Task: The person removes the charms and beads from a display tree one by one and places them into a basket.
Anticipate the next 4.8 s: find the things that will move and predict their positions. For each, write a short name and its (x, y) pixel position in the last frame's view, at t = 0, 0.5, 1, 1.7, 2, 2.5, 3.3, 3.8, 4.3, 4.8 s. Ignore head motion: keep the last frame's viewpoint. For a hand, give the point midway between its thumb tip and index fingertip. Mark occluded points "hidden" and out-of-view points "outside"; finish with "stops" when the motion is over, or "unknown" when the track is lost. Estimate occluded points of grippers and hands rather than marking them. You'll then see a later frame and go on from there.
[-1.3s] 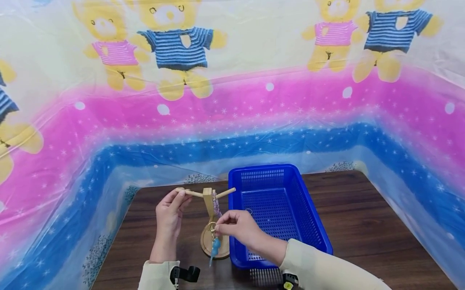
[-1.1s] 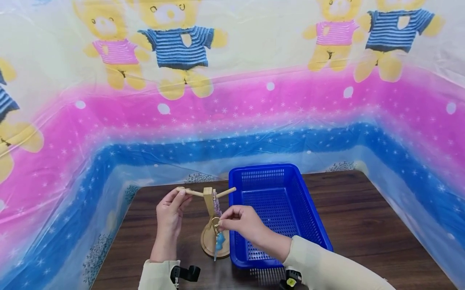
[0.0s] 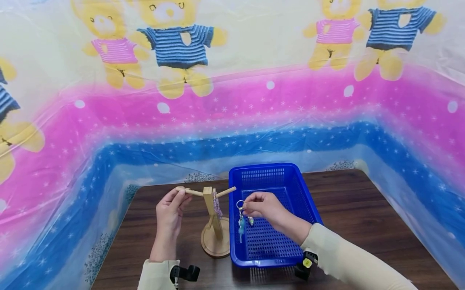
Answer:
blue character keychain: (241, 223) (247, 220) (250, 222) (257, 227) (255, 229) (256, 230) (263, 229) stops
right hand: (239, 202) (244, 201) (246, 202) (250, 206) (251, 208) (254, 210) (258, 206) (261, 206) stops

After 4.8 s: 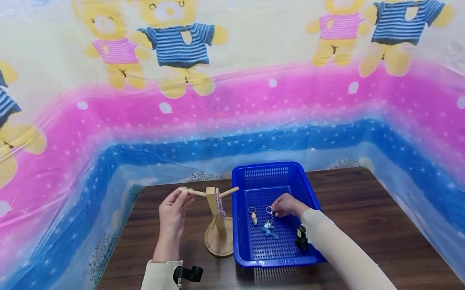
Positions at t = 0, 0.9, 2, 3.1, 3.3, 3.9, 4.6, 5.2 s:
left hand: (186, 187) (186, 186) (186, 187) (186, 186) (186, 187) (185, 185) (190, 178) (201, 173)
right hand: (266, 207) (267, 210) (268, 210) (243, 186) (236, 186) (232, 189) (224, 204) (208, 213)

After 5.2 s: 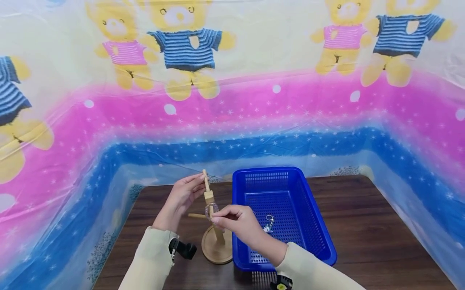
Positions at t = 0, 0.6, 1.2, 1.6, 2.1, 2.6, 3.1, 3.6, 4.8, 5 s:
left hand: (204, 174) (195, 179) (186, 205) (191, 207) stops
right hand: (210, 214) (207, 215) (207, 216) (207, 215) (207, 215) (216, 199) (212, 203) (210, 203) (209, 208) (209, 209)

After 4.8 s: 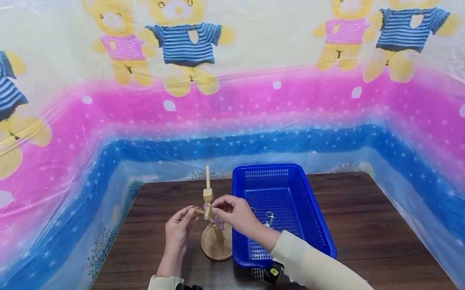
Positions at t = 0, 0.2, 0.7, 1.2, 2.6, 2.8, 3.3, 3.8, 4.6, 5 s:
pink bead bracelet with charm: (211, 215) (212, 216) (210, 220) (210, 223) (216, 231) (223, 227) (241, 215) (250, 206) (256, 201) (258, 203)
right hand: (209, 206) (209, 207) (208, 211) (208, 214) (213, 219) (220, 215) (235, 203) (246, 195) (253, 190) (254, 193)

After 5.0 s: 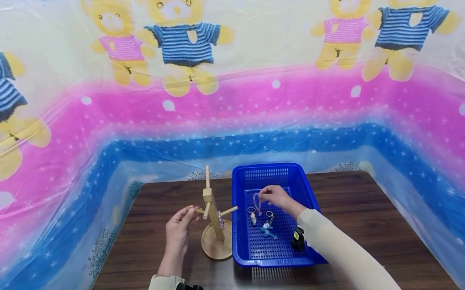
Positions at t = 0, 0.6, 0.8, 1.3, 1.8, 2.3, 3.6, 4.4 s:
pink bead bracelet with charm: (258, 203) (261, 205) (263, 206) (267, 204) (269, 204) stops
right hand: (254, 193) (257, 195) (259, 196) (264, 194) (268, 197) (271, 198) (273, 202) (259, 191)

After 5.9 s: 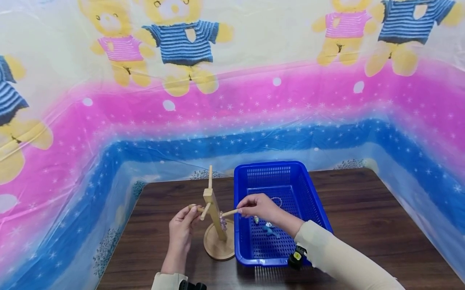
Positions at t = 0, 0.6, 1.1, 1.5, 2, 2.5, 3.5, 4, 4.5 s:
left hand: (194, 203) (198, 198) (202, 193) (206, 193) (211, 193) (211, 193) (180, 195) (184, 193) (185, 191)
right hand: (234, 207) (230, 218) (225, 225) (220, 229) (214, 231) stops

